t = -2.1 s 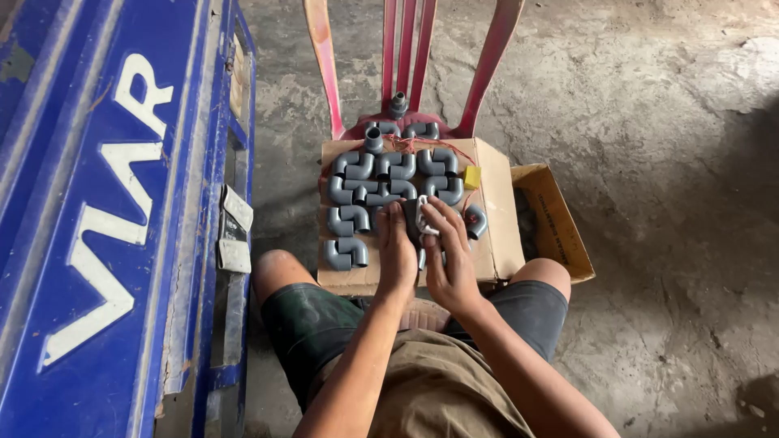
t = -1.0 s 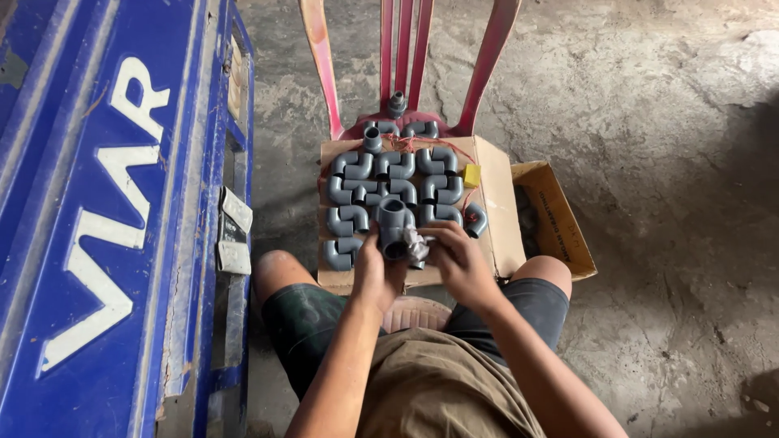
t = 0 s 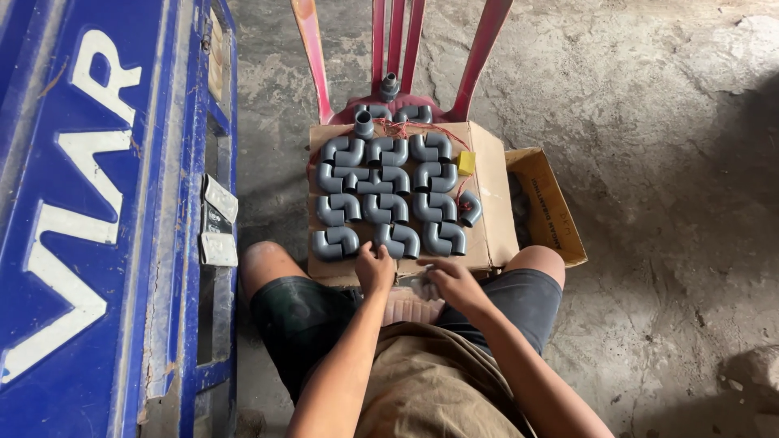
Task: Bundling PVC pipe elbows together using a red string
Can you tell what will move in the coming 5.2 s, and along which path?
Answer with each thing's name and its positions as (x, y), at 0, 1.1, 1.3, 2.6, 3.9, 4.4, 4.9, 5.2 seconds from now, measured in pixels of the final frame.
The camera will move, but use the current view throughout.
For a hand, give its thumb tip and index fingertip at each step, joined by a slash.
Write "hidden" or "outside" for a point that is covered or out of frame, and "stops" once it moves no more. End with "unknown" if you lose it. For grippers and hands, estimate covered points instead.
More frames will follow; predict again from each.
crumpled white cloth: (425, 287) (419, 299) (421, 299) (401, 207) (446, 212) (446, 213) (429, 224) (430, 232)
gray PVC elbow: (346, 237) (346, 237) (350, 239) (407, 220) (430, 222) (425, 212) (419, 218) (432, 225)
left hand: (380, 245)/(371, 244) (357, 255)/(336, 227) (348, 240)/(346, 230) (390, 208)/(405, 207) (412, 227)/(403, 207) (408, 225)/(393, 203) (385, 215)/(392, 198) (397, 220)/(402, 203)
right hand: (428, 275)/(413, 260) (418, 289)/(412, 273) (418, 289)/(413, 274) (404, 220)/(399, 192) (454, 207)/(453, 204) (450, 211)/(442, 202) (447, 228)/(439, 216) (433, 232)/(428, 224)

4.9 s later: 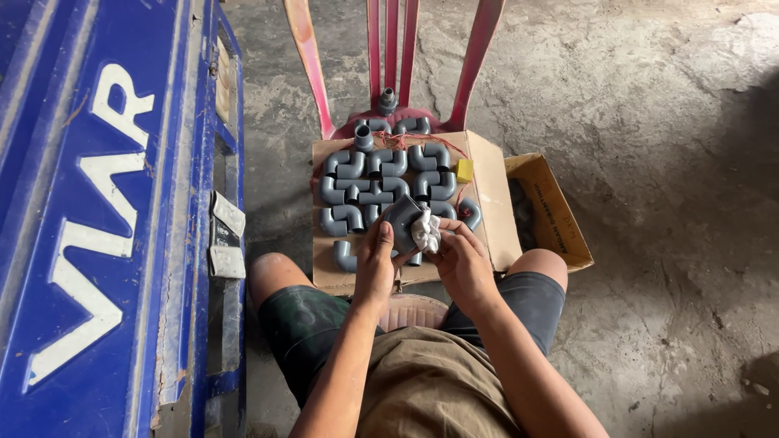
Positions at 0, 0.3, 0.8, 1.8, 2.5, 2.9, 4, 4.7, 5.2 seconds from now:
crumpled white cloth: (426, 231) (427, 238) (431, 245) (428, 240) (446, 227) (437, 245) (470, 160) (452, 154) (448, 174)
gray PVC elbow: (403, 220) (413, 226) (426, 238) (426, 247) (430, 238) (417, 259) (446, 167) (421, 177) (420, 185)
left hand: (383, 223)/(390, 207) (394, 227)/(399, 211) (415, 239)/(423, 209) (431, 247)/(425, 222) (433, 254)/(421, 212) (416, 234)/(424, 254) (461, 187)/(472, 141) (423, 161)/(429, 162) (435, 182)/(417, 158)
right hand: (444, 234)/(436, 223) (430, 238)/(425, 231) (429, 228)/(419, 238) (433, 218)/(429, 228) (444, 209)/(437, 228) (427, 233)/(432, 231) (504, 114)/(432, 142) (445, 162)/(454, 140) (434, 195)/(441, 149)

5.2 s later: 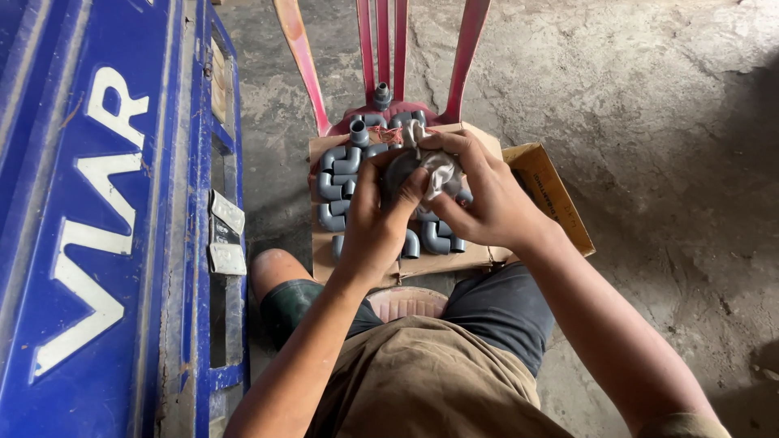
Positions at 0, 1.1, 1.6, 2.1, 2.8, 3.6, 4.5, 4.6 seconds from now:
crumpled white cloth: (435, 164) (467, 165) (454, 153) (437, 163) (433, 164) (434, 213) (463, 192) (465, 162)
gray PVC elbow: (408, 176) (420, 173) (428, 189) (409, 165) (390, 159) (404, 202) (425, 198) (426, 191)
left hand: (421, 172)/(405, 150) (424, 172)/(418, 148) (454, 205)/(421, 162) (401, 143)/(409, 158) (392, 158)/(386, 155) (401, 189)/(401, 169) (412, 162)/(441, 161) (449, 205)/(430, 148)
right hand: (422, 186)/(426, 139) (473, 172)/(470, 150) (452, 156)/(429, 156) (424, 175)/(451, 130) (430, 171)/(434, 168) (433, 226)/(429, 195) (464, 195)/(468, 183) (468, 162)/(457, 166)

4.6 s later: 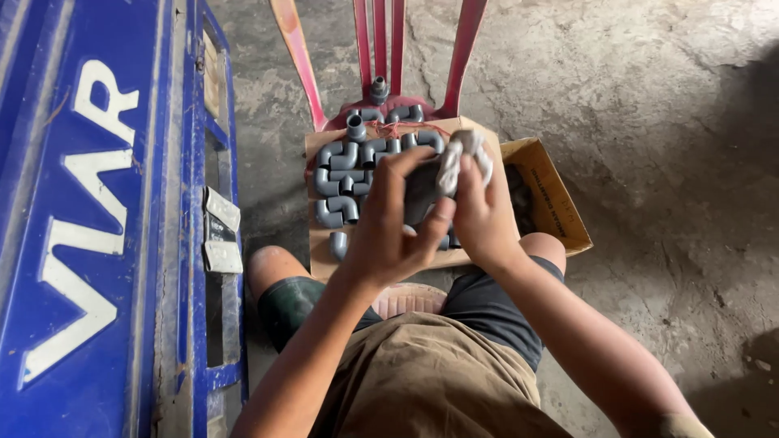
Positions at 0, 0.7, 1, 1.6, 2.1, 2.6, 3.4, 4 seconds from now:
crumpled white cloth: (464, 158) (453, 145) (413, 182) (417, 161) (490, 174) (493, 187) (493, 196) (482, 200)
gray PVC elbow: (424, 189) (416, 163) (395, 203) (396, 195) (361, 231) stops
left hand: (448, 202)/(428, 144) (429, 186)/(408, 154) (395, 155)/(405, 177) (393, 163)/(408, 177) (367, 233)/(350, 231) (373, 246)/(358, 230) (379, 250)/(364, 237) (348, 253)/(324, 240)
right hand: (466, 159)/(455, 162) (438, 153)/(440, 150) (415, 189)/(414, 177) (412, 166)/(423, 146) (489, 178)/(487, 175) (492, 186)/(490, 186) (492, 195)/(490, 195) (484, 199)/(481, 200)

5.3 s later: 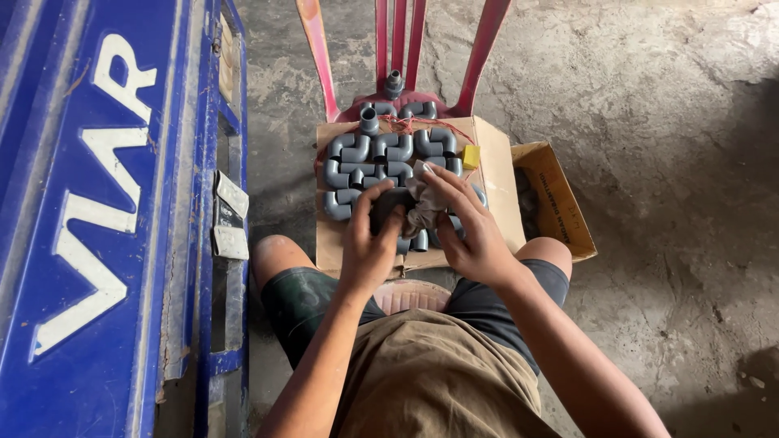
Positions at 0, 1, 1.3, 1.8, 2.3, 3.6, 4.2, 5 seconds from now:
crumpled white cloth: (425, 201) (424, 176) (438, 155) (433, 182) (442, 173) (410, 194) (435, 179) (430, 207)
gray PVC elbow: (392, 207) (408, 194) (415, 166) (415, 164) (415, 155) (397, 184) (409, 194) (323, 237)
left hand: (401, 208)/(392, 183) (411, 196)/(412, 172) (392, 149)/(386, 131) (429, 181)/(417, 118) (414, 165)/(408, 146) (390, 149)/(412, 191) (390, 163)/(439, 181) (318, 233)/(313, 238)
right hand: (444, 215)/(425, 172) (435, 162)/(421, 181) (447, 140)/(437, 143) (430, 155)/(428, 180) (439, 163)/(431, 161) (406, 198)/(414, 173) (428, 173)/(442, 172) (427, 200)/(434, 218)

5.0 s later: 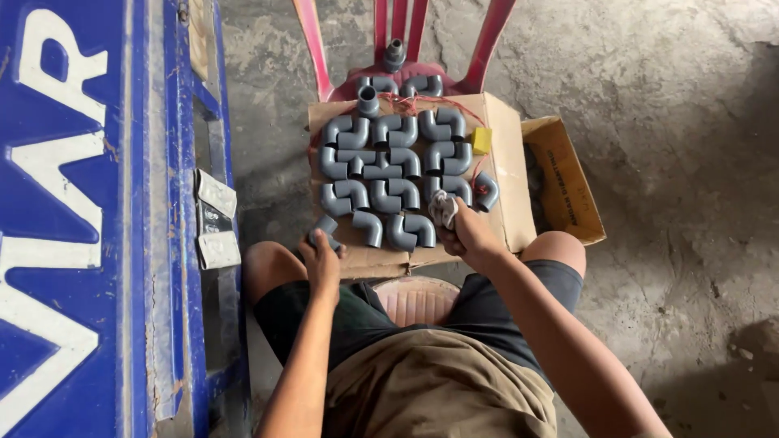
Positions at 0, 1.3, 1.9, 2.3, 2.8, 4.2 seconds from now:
crumpled white cloth: (443, 209) (382, 255) (383, 233) (378, 237) (429, 254) (460, 272)
gray PVC elbow: (324, 234) (348, 234) stops
gray PVC elbow tied with red string: (486, 192) (486, 192) (490, 194) (488, 201) (522, 202) (491, 191)
red string: (405, 103) (405, 103) (405, 103) (405, 103) (447, 99) (399, 207)
left hand: (318, 229)/(312, 232) (365, 228)/(379, 243) (382, 213)/(379, 207) (374, 219)/(373, 214) (431, 215)/(446, 215) (472, 266)/(468, 278)
right hand: (440, 202)/(448, 221) (387, 274)/(384, 269) (482, 201)/(504, 183) (478, 204)/(495, 195) (522, 201)/(511, 199) (430, 207)/(427, 230)

